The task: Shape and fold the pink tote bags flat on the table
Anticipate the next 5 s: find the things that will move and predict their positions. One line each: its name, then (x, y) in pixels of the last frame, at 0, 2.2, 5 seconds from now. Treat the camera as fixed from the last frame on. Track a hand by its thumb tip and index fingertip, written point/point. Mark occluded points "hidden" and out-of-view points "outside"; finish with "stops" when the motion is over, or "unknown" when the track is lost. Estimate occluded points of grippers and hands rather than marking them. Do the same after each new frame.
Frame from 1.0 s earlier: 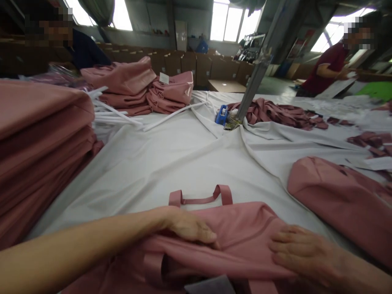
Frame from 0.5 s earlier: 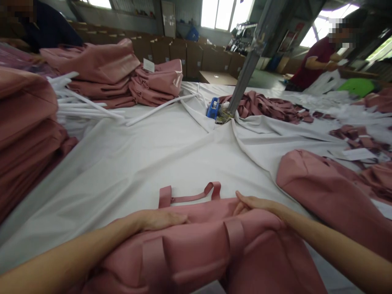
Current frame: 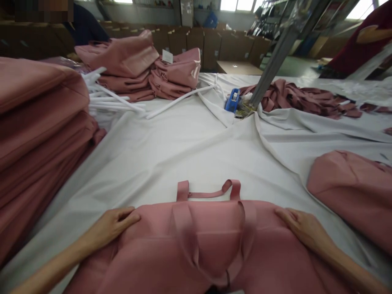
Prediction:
pink tote bag with white tag: (208, 253) (214, 242) (144, 245)
left hand: (140, 214)/(134, 223) (195, 220)/(196, 210) (118, 208)/(126, 216)
right hand: (279, 210)/(288, 227) (202, 195)/(208, 198) unknown

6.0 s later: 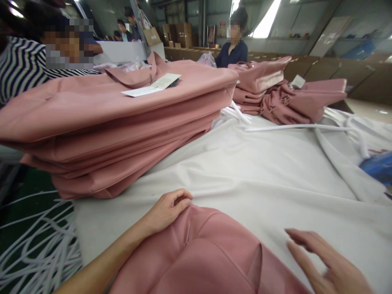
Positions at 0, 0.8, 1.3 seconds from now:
pink tote bag with white tag: (211, 261) (194, 263) (190, 266)
left hand: (190, 199)/(192, 202) (194, 269)/(192, 245) (216, 254)/(222, 239)
right hand: (287, 248)/(284, 236) (235, 265)/(238, 274) (225, 235)/(232, 246)

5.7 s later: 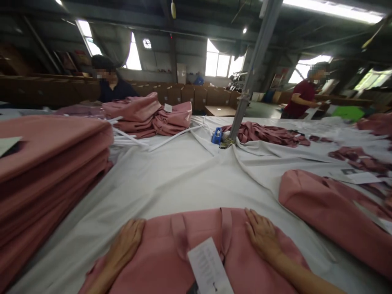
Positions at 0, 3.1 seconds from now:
pink tote bag with white tag: (199, 255) (171, 162)
left hand: (136, 230)/(142, 231) (131, 181)/(119, 179)
right hand: (249, 223)/(246, 209) (212, 145)/(214, 147)

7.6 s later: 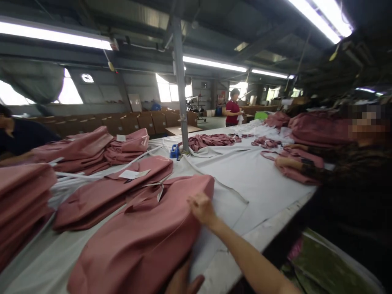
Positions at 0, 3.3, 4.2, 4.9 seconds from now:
pink tote bag with white tag: (144, 237) (171, 232) (156, 240) (166, 234)
left hand: (196, 279)/(192, 256) (72, 275)/(73, 275) (133, 265)/(136, 259) outside/(99, 256)

